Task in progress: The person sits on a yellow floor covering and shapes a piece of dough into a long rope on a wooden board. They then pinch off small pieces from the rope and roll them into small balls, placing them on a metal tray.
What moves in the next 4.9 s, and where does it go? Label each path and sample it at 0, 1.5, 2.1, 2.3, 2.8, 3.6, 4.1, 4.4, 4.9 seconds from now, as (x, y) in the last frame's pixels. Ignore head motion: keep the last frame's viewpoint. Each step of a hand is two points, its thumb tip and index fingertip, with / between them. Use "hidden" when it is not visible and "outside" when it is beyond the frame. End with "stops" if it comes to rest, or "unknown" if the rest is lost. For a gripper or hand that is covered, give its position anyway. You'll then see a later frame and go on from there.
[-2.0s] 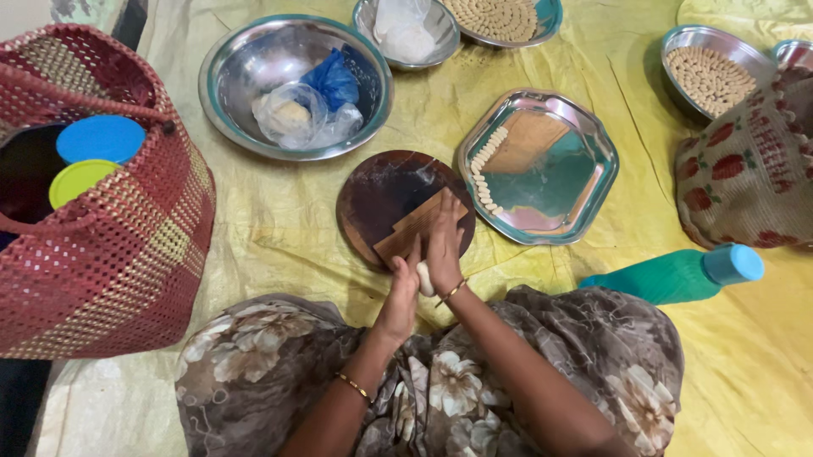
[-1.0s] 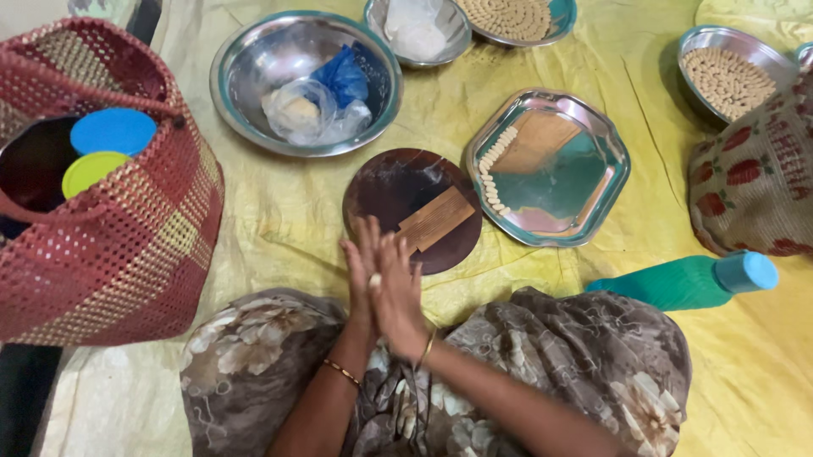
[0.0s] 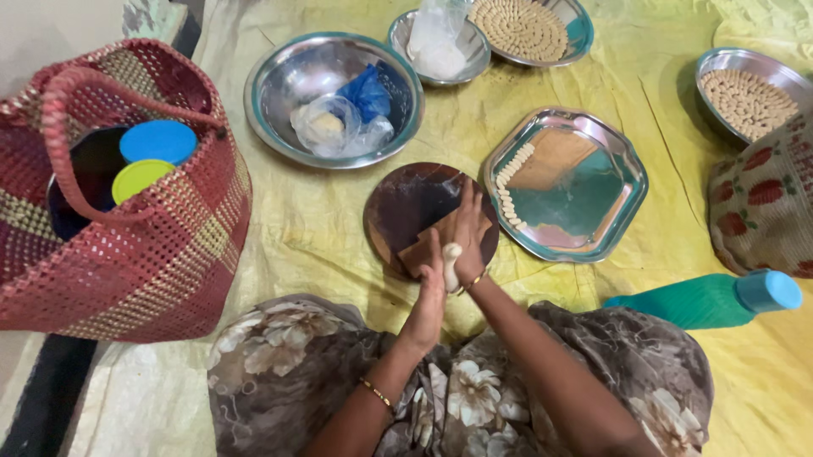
piece of pale dough: (451, 267) (455, 272) (439, 267) (438, 264) (430, 276) (411, 270) (402, 278) (457, 277) (438, 270)
left hand: (416, 269)/(432, 231) (461, 277)/(459, 254) (440, 279)/(438, 259) (433, 275)/(433, 256) (442, 290)/(437, 256) (392, 253)/(415, 248) (378, 242)/(404, 260) (399, 251)/(443, 252) (400, 265)/(438, 262)
right hand: (462, 207)/(466, 179) (462, 229)/(463, 208) (469, 256)/(466, 248) (472, 250)/(469, 244) (440, 278)/(440, 263) (406, 302)/(424, 262) (440, 269)/(431, 257) (462, 249)/(453, 255) (446, 267)/(438, 261)

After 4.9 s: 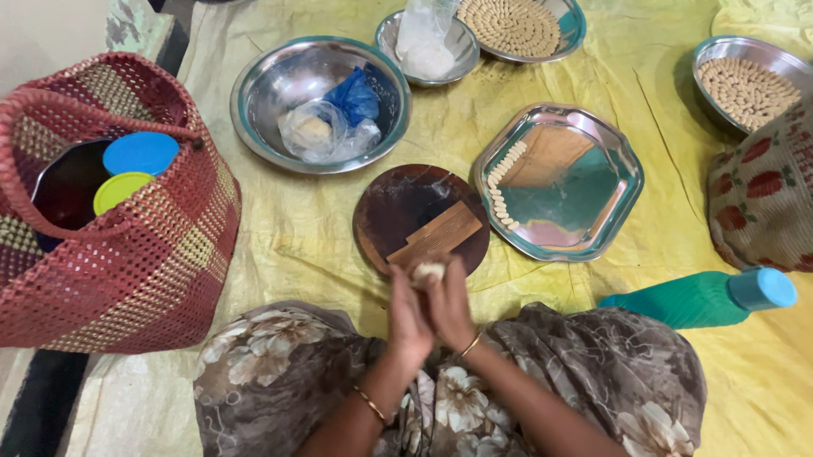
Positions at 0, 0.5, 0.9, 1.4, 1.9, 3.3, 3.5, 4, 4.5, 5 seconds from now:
piece of pale dough: (428, 273) (414, 300) (415, 286) (417, 271) (445, 289) hidden (431, 302) (413, 296) (399, 304) (464, 281)
left hand: (389, 269)/(429, 264) (399, 265)/(433, 259) (411, 268)/(434, 275) (388, 254)/(400, 241) (392, 257)/(400, 248) (389, 263)/(424, 256) (401, 274)/(432, 265) (374, 258)/(402, 240) (368, 251)/(398, 240) (432, 287)/(460, 259)
right hand: (436, 270)/(429, 264) (423, 273)/(436, 250) (431, 263)/(443, 236) (454, 249)/(436, 247) (462, 241)/(442, 260) (424, 295)/(416, 263) (450, 257)/(439, 231) (428, 291)/(437, 257) (411, 328)/(420, 280) (489, 231)/(483, 214)

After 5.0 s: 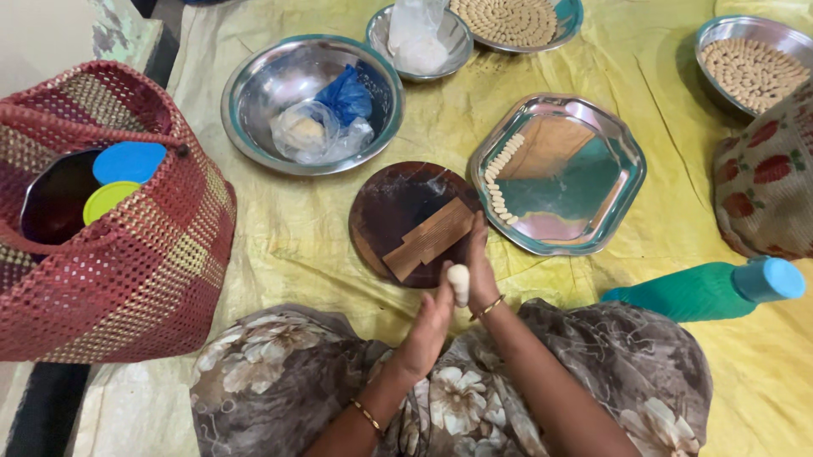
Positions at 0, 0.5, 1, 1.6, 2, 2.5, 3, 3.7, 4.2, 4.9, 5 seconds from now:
piece of pale dough: (459, 283) (385, 315) (435, 289) (430, 277) (393, 292) (379, 285) (365, 283) (384, 266) (384, 259) (370, 263) (375, 272)
flat grooved wooden slats: (429, 239) (429, 239) (429, 239) (429, 239) (425, 248) (439, 289) (403, 205) (307, 101) (305, 95) (319, 134) (319, 134)
left hand: (422, 292)/(453, 261) (364, 261)/(394, 230) (404, 278)/(428, 254) (406, 270)/(422, 256) (363, 261)/(388, 274) (357, 258)/(370, 261) (351, 254)/(356, 263) (387, 249)/(387, 253) (391, 244)/(393, 246) (373, 244)/(377, 252) (363, 244)/(375, 257)
right hand: (483, 232)/(478, 214) (381, 335)/(397, 289) (454, 249)/(450, 229) (431, 226)/(431, 208) (444, 261)/(420, 227) (474, 302)/(463, 264) (420, 239)/(431, 197) (323, 131)/(340, 99) (317, 120)/(332, 94) (409, 187)/(426, 167) (435, 207)/(452, 187)

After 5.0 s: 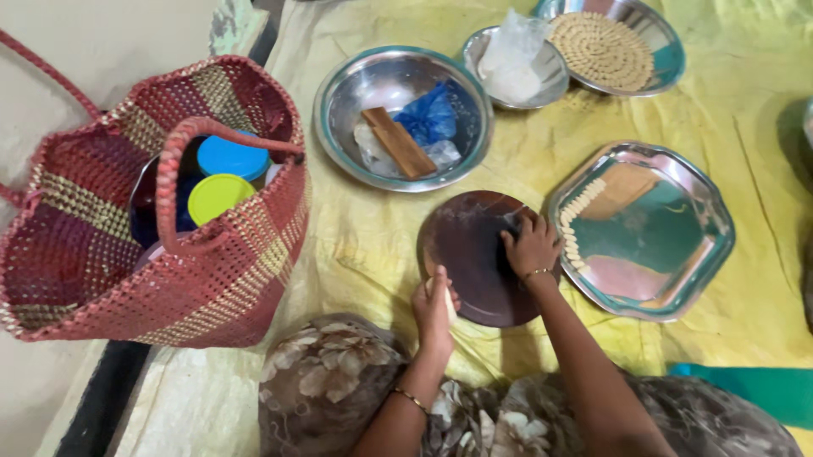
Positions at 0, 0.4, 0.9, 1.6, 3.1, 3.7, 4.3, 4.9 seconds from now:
piece of pale dough: (446, 298) (445, 312) (454, 326) (482, 264) (468, 240) (460, 284) (457, 261) (459, 262)
round dark wooden board: (490, 258) (489, 259) (477, 269) (472, 279) stops
left hand: (440, 269)/(449, 283) (428, 287)/(449, 285) (460, 308)/(463, 308) (503, 316)/(492, 279) (421, 254)/(400, 252) (414, 249)/(400, 253) (417, 253)/(396, 254) (421, 256)/(400, 256)
right hand: (504, 236)/(525, 218) (539, 254)/(563, 240) (520, 294)/(530, 280) (523, 287)/(541, 269) (464, 198)/(487, 168) (455, 295)/(466, 259) (451, 257)/(474, 223) (455, 252)/(477, 222)

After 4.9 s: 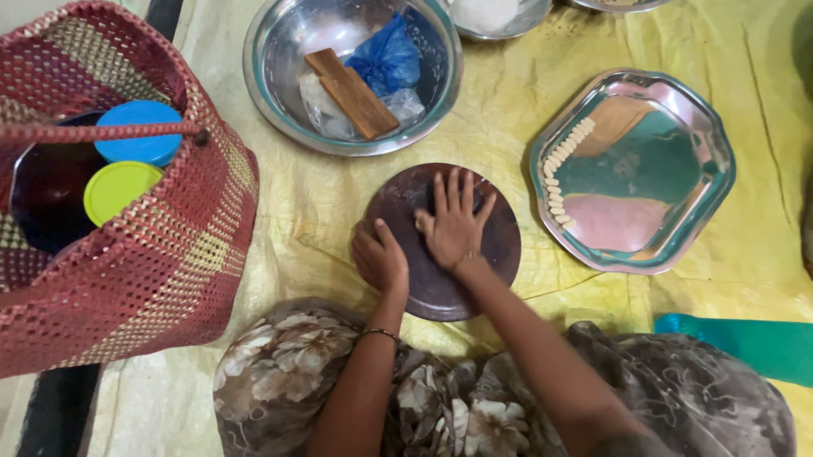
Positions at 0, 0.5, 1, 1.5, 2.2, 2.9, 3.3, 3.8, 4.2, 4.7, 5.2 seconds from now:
piece of pale dough: (420, 223) (419, 220) (453, 248) (443, 207) (444, 264) (439, 215) (443, 233) (441, 274) (444, 220) (447, 228) (446, 272)
left hand: (379, 220)/(357, 221) (381, 219)/(356, 219) (461, 270)/(432, 227) (448, 182)/(422, 152) (459, 311)/(435, 256) (437, 189)/(401, 163) (455, 237)/(440, 190) (474, 327)/(442, 278) (459, 221)/(432, 183) (460, 242)/(445, 189) (469, 340)/(443, 282)
right hand: (416, 213)/(439, 175) (410, 215)/(441, 174) (426, 279)/(441, 240) (448, 166)/(466, 145) (451, 309)/(450, 259) (440, 179)/(458, 151) (437, 225)/(446, 181) (458, 332)/(457, 279) (441, 215)/(449, 187) (441, 232)/(449, 188) (465, 327)/(464, 280)

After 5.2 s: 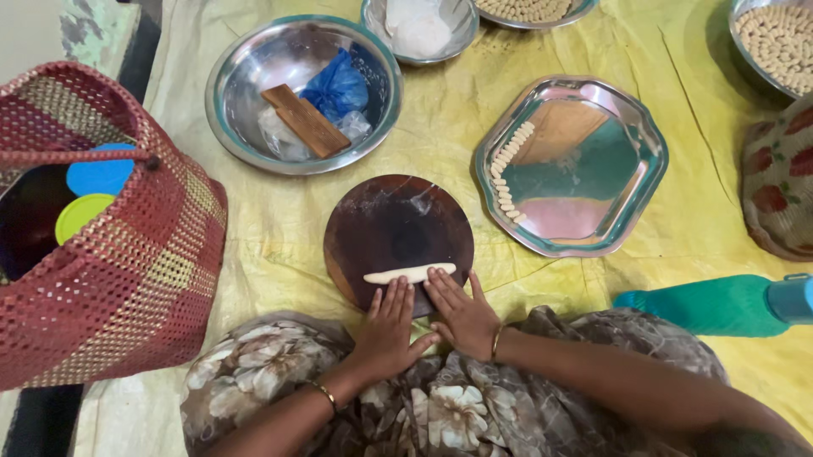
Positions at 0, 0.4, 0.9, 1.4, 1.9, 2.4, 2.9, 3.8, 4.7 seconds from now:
piece of pale dough: (410, 273) (411, 241) (403, 214) (409, 269) (391, 245) (389, 217) (399, 262) (416, 219) (412, 254)
left hand: (435, 335)/(407, 283) (434, 248)/(396, 222) (418, 209)/(389, 174) (434, 326)/(406, 277) (373, 251)/(356, 231) (360, 236)/(355, 221) (410, 279)/(403, 249) (420, 201)/(395, 169) (437, 278)/(402, 246)
right hand: (433, 324)/(429, 279) (413, 248)/(423, 214) (400, 205)/(406, 170) (428, 324)/(420, 274) (383, 244)/(392, 207) (377, 187)/(398, 158) (396, 298)/(404, 259) (399, 184)/(412, 146) (420, 274)/(427, 235)

